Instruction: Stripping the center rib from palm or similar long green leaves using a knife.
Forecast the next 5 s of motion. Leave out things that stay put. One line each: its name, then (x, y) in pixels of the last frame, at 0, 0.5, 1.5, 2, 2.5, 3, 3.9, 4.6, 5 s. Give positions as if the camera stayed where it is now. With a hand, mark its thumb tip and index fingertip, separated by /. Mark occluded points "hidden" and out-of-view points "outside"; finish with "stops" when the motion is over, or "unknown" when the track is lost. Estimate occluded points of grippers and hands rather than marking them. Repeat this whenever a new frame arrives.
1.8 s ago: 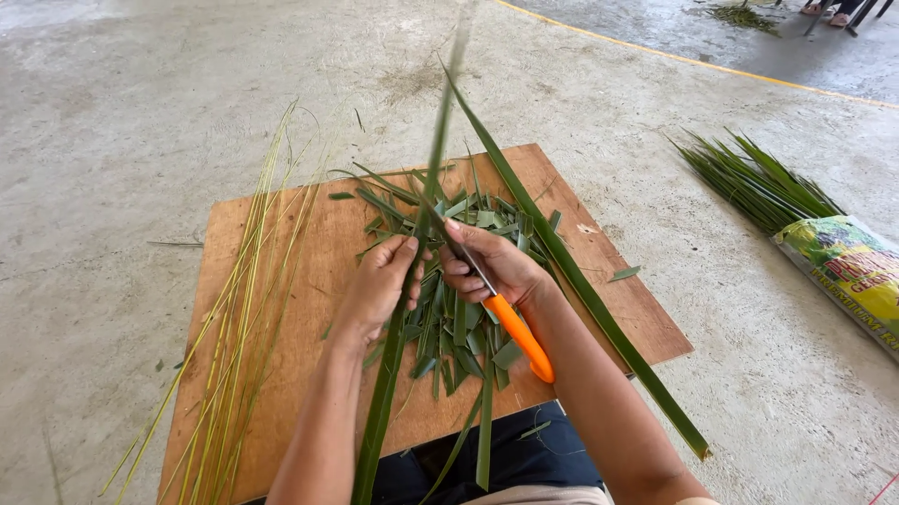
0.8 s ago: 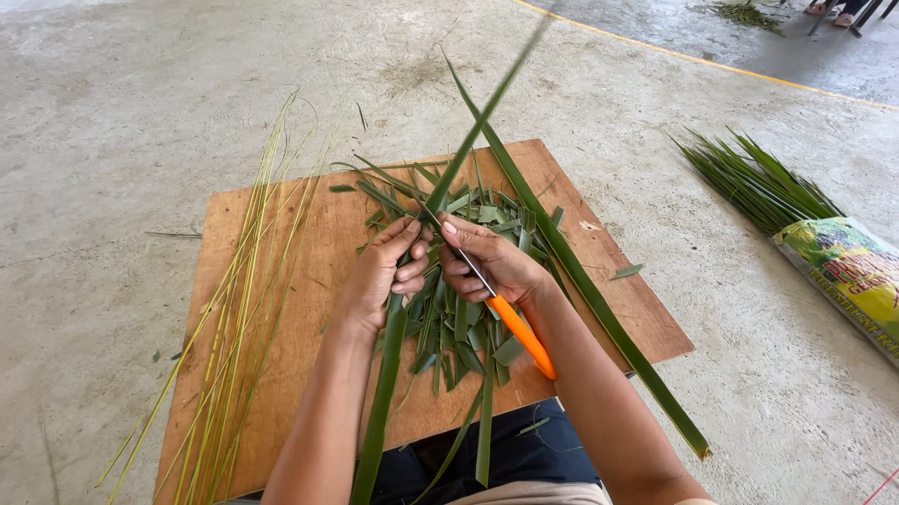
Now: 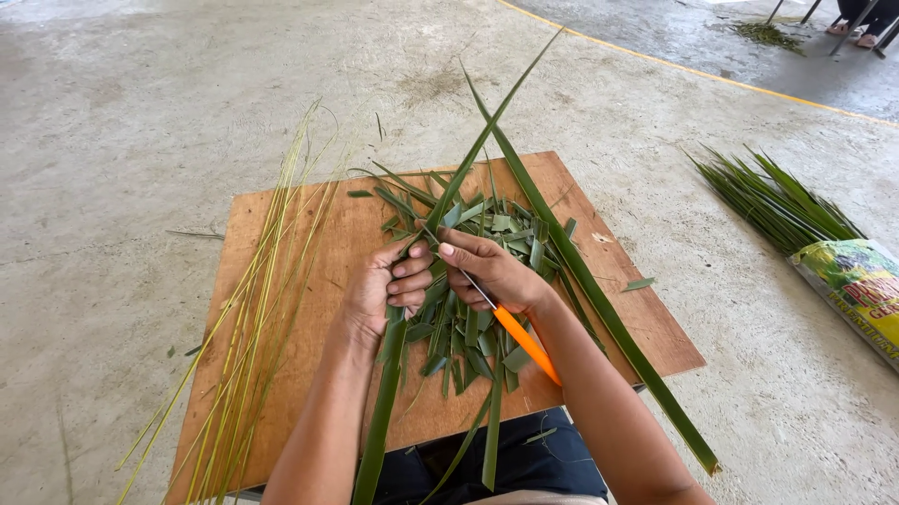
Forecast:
orange-handled knife: (494, 307) (486, 302) (510, 255) (525, 235) (555, 190) (533, 197) (494, 269) (468, 293) (470, 295)
long green palm leaf: (403, 274) (410, 275) (412, 278) (407, 277) (388, 262) (376, 252) (405, 268) (410, 280) (411, 283)
left hand: (409, 235)/(410, 253) (416, 240)/(416, 257) (423, 254)/(422, 272) (419, 254)/(416, 271) (401, 241)/(397, 260) (380, 228)/(384, 242) (408, 238)/(412, 253) (409, 241)/(414, 261) (409, 243)/(413, 261)
right hand: (446, 244)/(421, 244) (433, 250)/(437, 219) (469, 199)/(484, 178) (479, 172)/(491, 157) (527, 128)/(538, 117) (488, 157)/(525, 114) (456, 216)/(468, 192) (418, 240)/(421, 257) (414, 246)/(416, 262)

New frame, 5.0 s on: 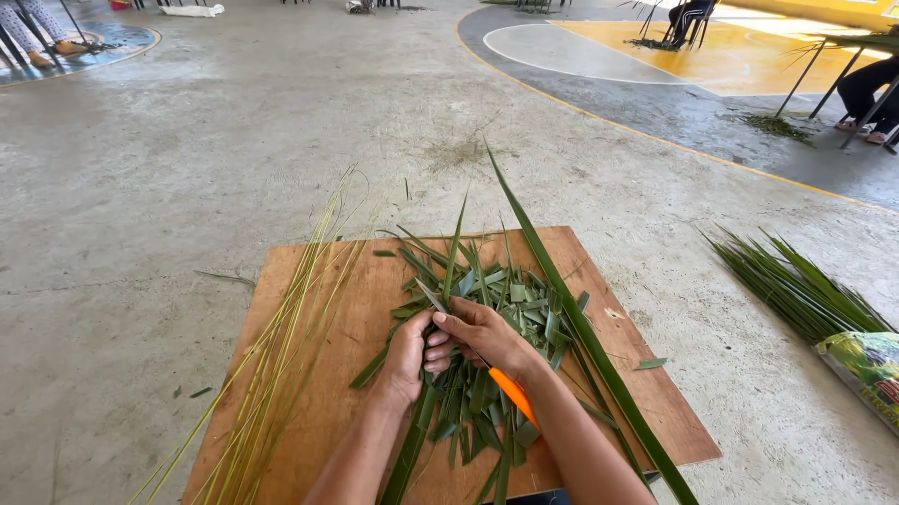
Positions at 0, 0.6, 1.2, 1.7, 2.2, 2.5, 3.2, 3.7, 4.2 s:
orange-handled knife: (489, 366) (490, 363) (489, 363) (493, 360) (488, 361) (490, 365) (498, 356) (499, 354) (526, 333)
left hand: (432, 308)/(435, 327) (435, 303)/(439, 323) (431, 300)/(442, 320) (439, 309)/(448, 318) (434, 302)/(449, 310) (438, 309)/(450, 324) (449, 312)/(457, 335) stops
right hand: (439, 314)/(439, 329) (445, 309)/(439, 284) (450, 307)/(435, 305) (450, 303)/(444, 317) (445, 312)/(439, 321) (446, 315)/(437, 297) (459, 307)/(451, 284) (460, 304)/(452, 293) (503, 275)/(497, 279)

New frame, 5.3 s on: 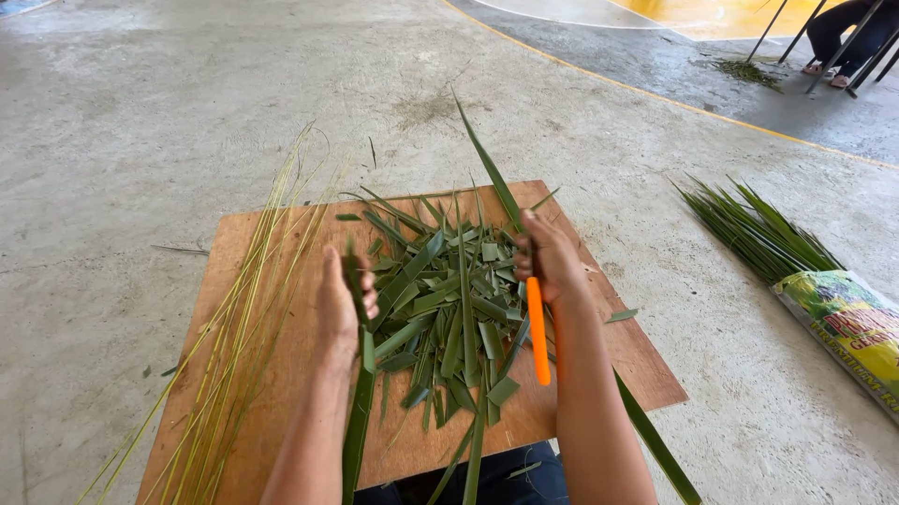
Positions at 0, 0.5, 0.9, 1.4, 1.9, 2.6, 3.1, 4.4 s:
orange-handled knife: (534, 285) (506, 301) (512, 294) (470, 329) (472, 331) (482, 313) (471, 326) (482, 328)
long green palm leaf: (364, 323) (404, 316) (404, 317) (407, 320) (401, 320) stops
left hand: (331, 253)/(366, 271) (416, 275)/(428, 286) (413, 270)/(429, 282) (417, 268)/(425, 277) (405, 265)/(417, 281) stops
right hand: (533, 213)/(518, 217) (480, 227)/(477, 233) (493, 221)/(481, 218) (427, 269)/(422, 276) (437, 268)/(418, 262) (450, 248)/(443, 216) (428, 273)/(416, 241) (445, 260)/(422, 243)

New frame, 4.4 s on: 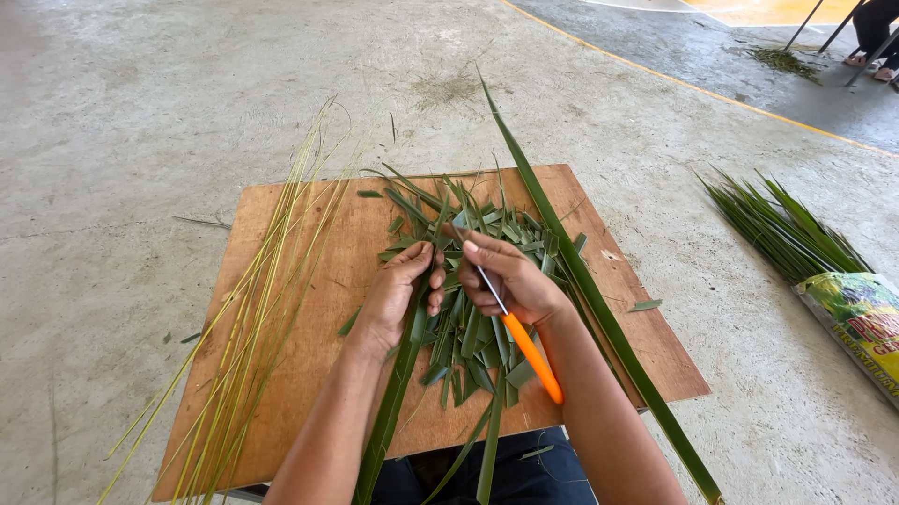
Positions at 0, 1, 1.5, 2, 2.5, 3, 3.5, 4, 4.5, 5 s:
orange-handled knife: (506, 314) (489, 317) (491, 323) (486, 322) (485, 329) (487, 319) (522, 294) (507, 314) (529, 296) (530, 301)
long green palm leaf: (419, 299) (423, 301) (413, 313) (411, 315) (406, 321) (414, 318) (408, 320) (433, 320) (462, 318) (428, 307)
left hand: (426, 246)/(438, 261) (433, 250)/(443, 261) (424, 252)/(430, 264) (423, 251)/(436, 251) (423, 256)/(429, 270) (429, 257)/(433, 273) (427, 260)/(423, 275) (448, 260)/(452, 271) (469, 277)/(479, 288) (448, 260)/(455, 264)
right hand: (471, 243)/(448, 225) (443, 268)/(434, 239) (445, 275)/(427, 246) (436, 280)/(422, 246) (433, 285)/(425, 241) (439, 277)/(440, 265) (485, 243)/(485, 240) (471, 247)/(449, 231) (509, 219)/(489, 210) (510, 224)/(488, 206)

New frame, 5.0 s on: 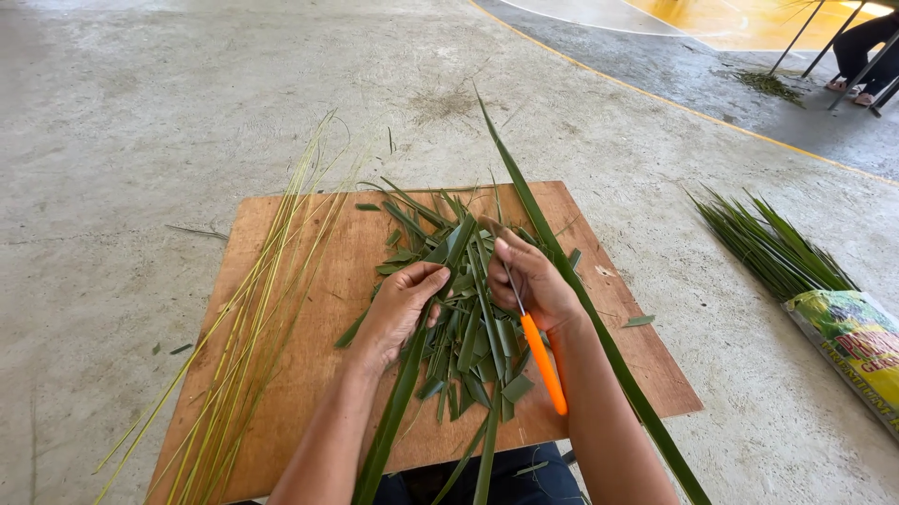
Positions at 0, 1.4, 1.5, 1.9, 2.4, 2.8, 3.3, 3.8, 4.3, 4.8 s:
orange-handled knife: (524, 316) (497, 334) (498, 332) (507, 324) (538, 302) (506, 336) (497, 339) (495, 340) (495, 338) (517, 315)
long green palm leaf: (423, 320) (411, 331) (411, 332) (412, 335) (414, 331) (418, 326) (419, 326) (415, 334) stops
left hand: (444, 273)/(451, 278) (442, 278)/(449, 274) (445, 278)/(453, 275) (449, 283)/(453, 276) (443, 283)/(448, 278) (431, 268)/(443, 284) (430, 264)/(442, 275) (436, 277)/(438, 283) (438, 282)/(434, 289) (446, 290)/(441, 296)
right hand: (505, 240)/(483, 221) (449, 288)/(447, 247) (452, 283)/(452, 246) (461, 275)/(458, 247) (516, 238)/(516, 207) (468, 274)/(451, 247) (455, 279)/(440, 276) (452, 282)/(436, 245) (451, 287)/(439, 249) (487, 268)/(480, 224)

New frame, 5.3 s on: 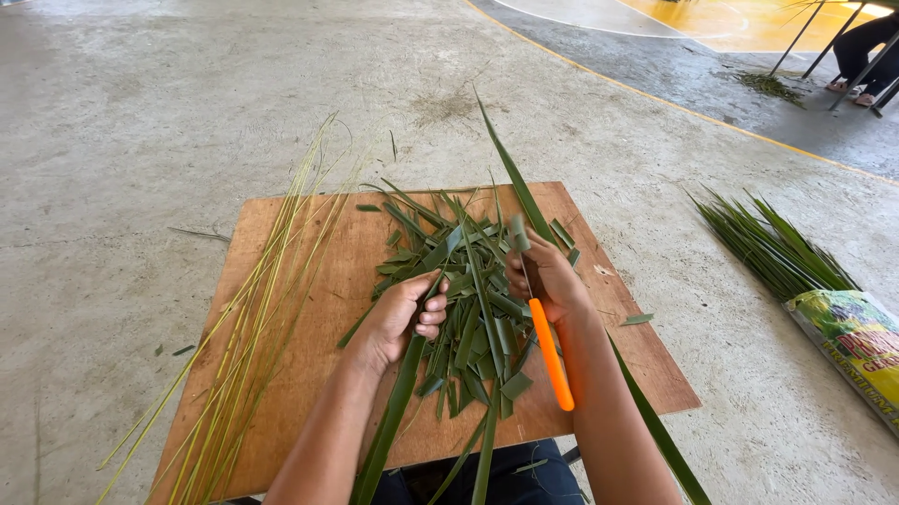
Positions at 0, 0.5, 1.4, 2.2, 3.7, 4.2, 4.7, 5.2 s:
orange-handled knife: (535, 302) (526, 307) (490, 342) (489, 339) (504, 323) (512, 310) (499, 338) (493, 336)
long green palm leaf: (417, 334) (450, 333) (412, 325) (407, 334) (409, 333) (413, 330) (412, 334) (413, 340)
left hand: (434, 273)/(441, 289) (462, 282)/(477, 297) (421, 260)/(437, 267) (432, 269)/(446, 274) (437, 271)/(447, 277) (429, 269)/(444, 276) (425, 265)/(428, 282) (431, 273)/(428, 285)
right hand: (526, 240)/(514, 222) (502, 240)/(474, 229) (443, 291)/(429, 260) (438, 289)/(457, 236) (466, 268)/(462, 228) (485, 254)/(482, 221) (465, 273)/(445, 244) (449, 280)/(433, 243)

